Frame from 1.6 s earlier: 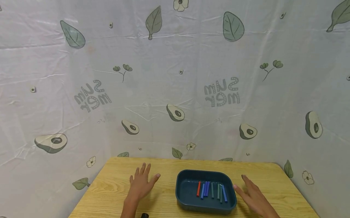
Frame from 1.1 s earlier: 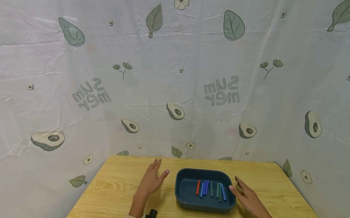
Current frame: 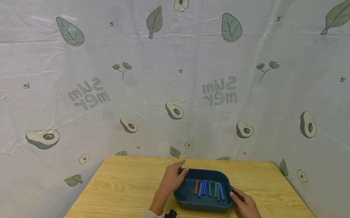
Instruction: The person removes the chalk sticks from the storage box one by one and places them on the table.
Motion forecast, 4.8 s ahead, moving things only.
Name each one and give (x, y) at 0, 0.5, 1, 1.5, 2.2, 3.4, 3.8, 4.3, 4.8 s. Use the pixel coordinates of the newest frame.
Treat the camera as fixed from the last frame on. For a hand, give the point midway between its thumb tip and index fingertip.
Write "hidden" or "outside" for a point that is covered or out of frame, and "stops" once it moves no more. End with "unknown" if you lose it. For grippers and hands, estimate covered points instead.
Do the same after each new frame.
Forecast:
red-orange chalk stick: (196, 187) (196, 187) (196, 187) (196, 187) (196, 188) (189, 177) (180, 171) (171, 170) (161, 175)
left hand: (190, 165) (198, 171) (199, 174) (200, 178) (199, 184) (193, 174) (185, 169) (175, 167) (164, 171)

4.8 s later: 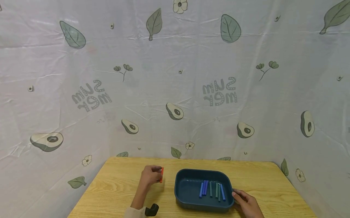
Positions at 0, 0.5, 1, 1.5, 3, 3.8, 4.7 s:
red-orange chalk stick: (162, 175) (156, 181) (154, 185) (155, 188) (157, 190) stops
left hand: (165, 171) (159, 178) (157, 183) (157, 185) (169, 175) (193, 169) (205, 182)

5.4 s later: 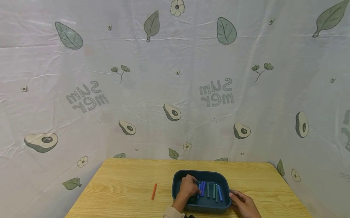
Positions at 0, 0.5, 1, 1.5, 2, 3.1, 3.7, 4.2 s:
light blue chalk stick: (199, 191) (199, 190) (199, 188) (197, 182) (186, 174) (159, 177) (151, 183) (151, 188)
left hand: (203, 187) (202, 187) (202, 186) (201, 180) (190, 172) (161, 174) (153, 179) (153, 185)

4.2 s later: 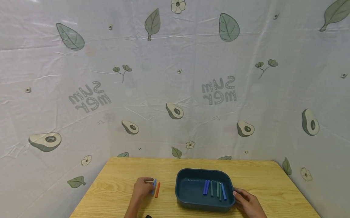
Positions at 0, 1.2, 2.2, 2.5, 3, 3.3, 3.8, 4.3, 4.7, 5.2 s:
left hand: (156, 184) (159, 183) (179, 172) (186, 170) (197, 172) (201, 174) (206, 176) (210, 180) (210, 183) (209, 184)

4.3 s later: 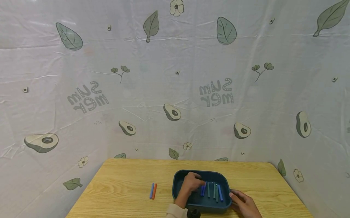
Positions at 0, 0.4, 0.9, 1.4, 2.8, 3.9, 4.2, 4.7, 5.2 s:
dark blue chalk stick: (202, 190) (202, 190) (203, 189) (203, 188) (181, 173) (156, 177) (152, 180) (149, 185) (149, 188)
left hand: (207, 181) (207, 185) (206, 185) (206, 185) (185, 171) (159, 174) (155, 178) (152, 182) (152, 186)

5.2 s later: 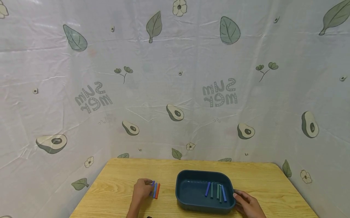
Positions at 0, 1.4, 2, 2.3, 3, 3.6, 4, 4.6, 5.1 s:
left hand: (155, 186) (158, 181) (173, 174) (181, 172) (199, 174) (207, 177) (210, 177) (213, 181) (213, 185)

